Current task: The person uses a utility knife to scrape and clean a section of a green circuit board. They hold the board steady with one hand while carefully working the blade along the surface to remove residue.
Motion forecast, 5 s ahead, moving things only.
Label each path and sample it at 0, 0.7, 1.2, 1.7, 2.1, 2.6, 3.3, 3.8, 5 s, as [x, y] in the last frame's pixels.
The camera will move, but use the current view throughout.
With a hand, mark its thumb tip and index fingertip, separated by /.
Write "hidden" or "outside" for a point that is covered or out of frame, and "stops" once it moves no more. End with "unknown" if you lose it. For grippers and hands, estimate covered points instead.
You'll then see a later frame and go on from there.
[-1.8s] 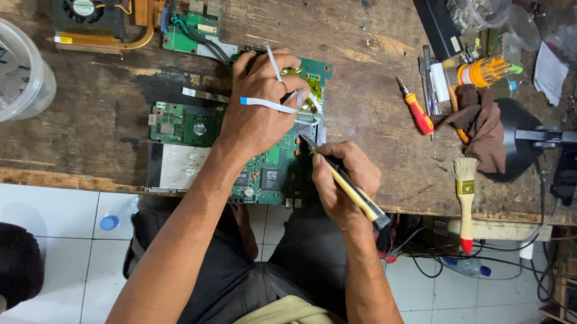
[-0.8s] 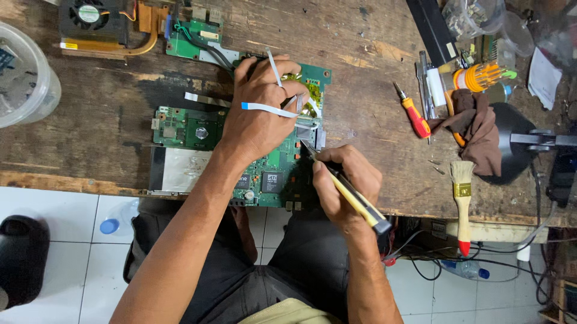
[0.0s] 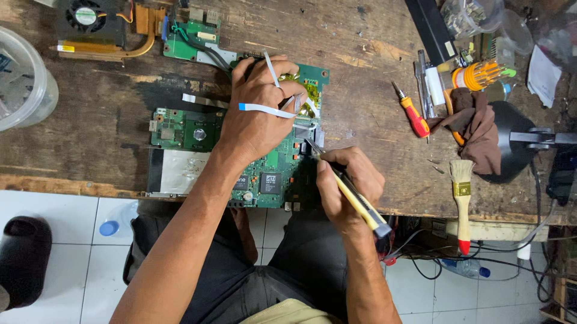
yellow and black utility knife: [351, 193] [348, 194] [343, 200] [341, 198] [342, 198] [337, 198] [336, 198] [336, 197] [342, 195]

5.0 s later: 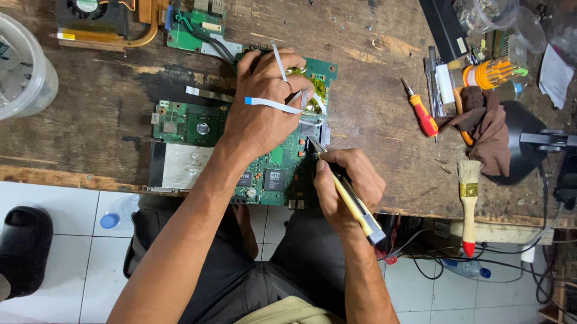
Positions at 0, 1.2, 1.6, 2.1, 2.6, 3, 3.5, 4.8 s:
yellow and black utility knife: [349, 194] [349, 192] [350, 193] [351, 192] [351, 191] [350, 191] [361, 178] [367, 156]
right hand: [325, 161]/[324, 160] [325, 160]/[323, 160] [326, 160]/[324, 160] [326, 161]/[324, 161] [326, 160]/[324, 160] [323, 159]/[322, 158] [330, 158]/[331, 150] [332, 147]/[341, 141]

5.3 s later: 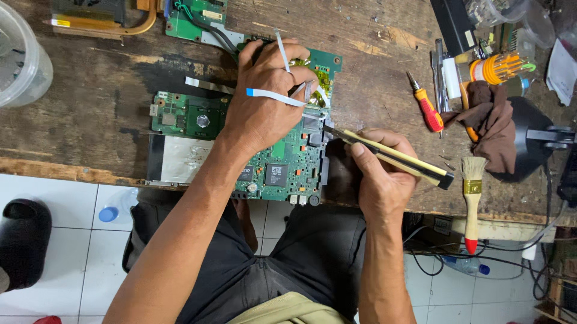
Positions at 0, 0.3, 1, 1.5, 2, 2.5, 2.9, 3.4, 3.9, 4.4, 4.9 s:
yellow and black utility knife: [390, 157] [372, 154] [385, 160] [386, 163] [379, 165] [389, 171] [361, 192] [360, 184] [357, 187] [351, 188] [351, 187]
left hand: [314, 88]/[317, 79] [310, 89]/[314, 86] [314, 88]/[317, 80] [314, 88]/[316, 83] [314, 89]/[317, 79] [313, 89]/[315, 85] [310, 91]/[314, 90] [315, 88]/[317, 80] [314, 88]/[316, 81] stops
right hand: [355, 147]/[368, 140] [336, 144]/[344, 138] [350, 147]/[361, 141] [350, 149]/[361, 143] [346, 150]/[355, 144] [356, 151]/[363, 144] [327, 160]/[345, 155] [330, 155]/[331, 149] [327, 153]/[326, 151] stops

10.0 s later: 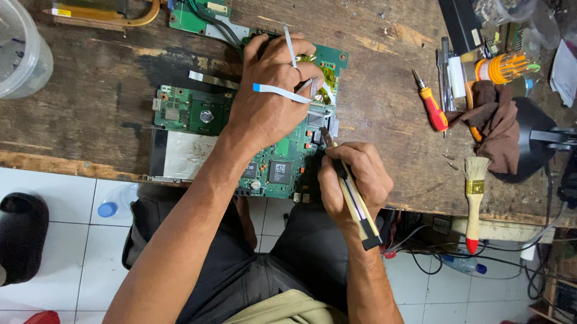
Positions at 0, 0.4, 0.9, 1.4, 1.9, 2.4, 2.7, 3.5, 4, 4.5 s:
yellow and black utility knife: [351, 192] [349, 191] [346, 189] [349, 189] [350, 189] [352, 188] [354, 188] [362, 180] stops
right hand: [328, 157]/[329, 154] [328, 154]/[329, 153] [326, 155]/[327, 151] [326, 156]/[326, 154] [326, 155]/[327, 152] [326, 153]/[327, 151] [327, 155]/[328, 153] [332, 150]/[332, 145] [330, 146]/[328, 147] [329, 144]/[327, 144]

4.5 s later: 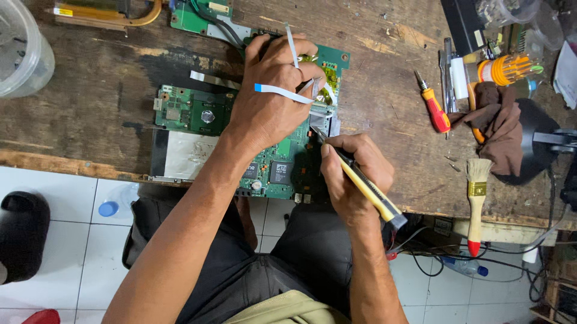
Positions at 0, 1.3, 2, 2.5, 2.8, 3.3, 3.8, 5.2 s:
yellow and black utility knife: [361, 180] [384, 172] [368, 191] [355, 138] [364, 138] [368, 145] [404, 177] [380, 170]
green laptop circuit board: [257, 122] [257, 123] [265, 116] [264, 115] [264, 111] [269, 106] [277, 108] [309, 67]
left hand: [317, 86]/[323, 77] [321, 87]/[319, 73] [206, 206]/[171, 176] [239, 207]/[234, 195] [246, 200]/[228, 189] [268, 177]/[250, 172] [226, 158]/[224, 146] [301, 160]/[300, 148]
right hand: [330, 145]/[328, 144] [364, 141]/[373, 122] [345, 150]/[343, 143] [336, 120]/[346, 92] [349, 119]/[351, 94] [355, 121]/[354, 102] [387, 142]/[396, 124] [366, 144]/[377, 126]

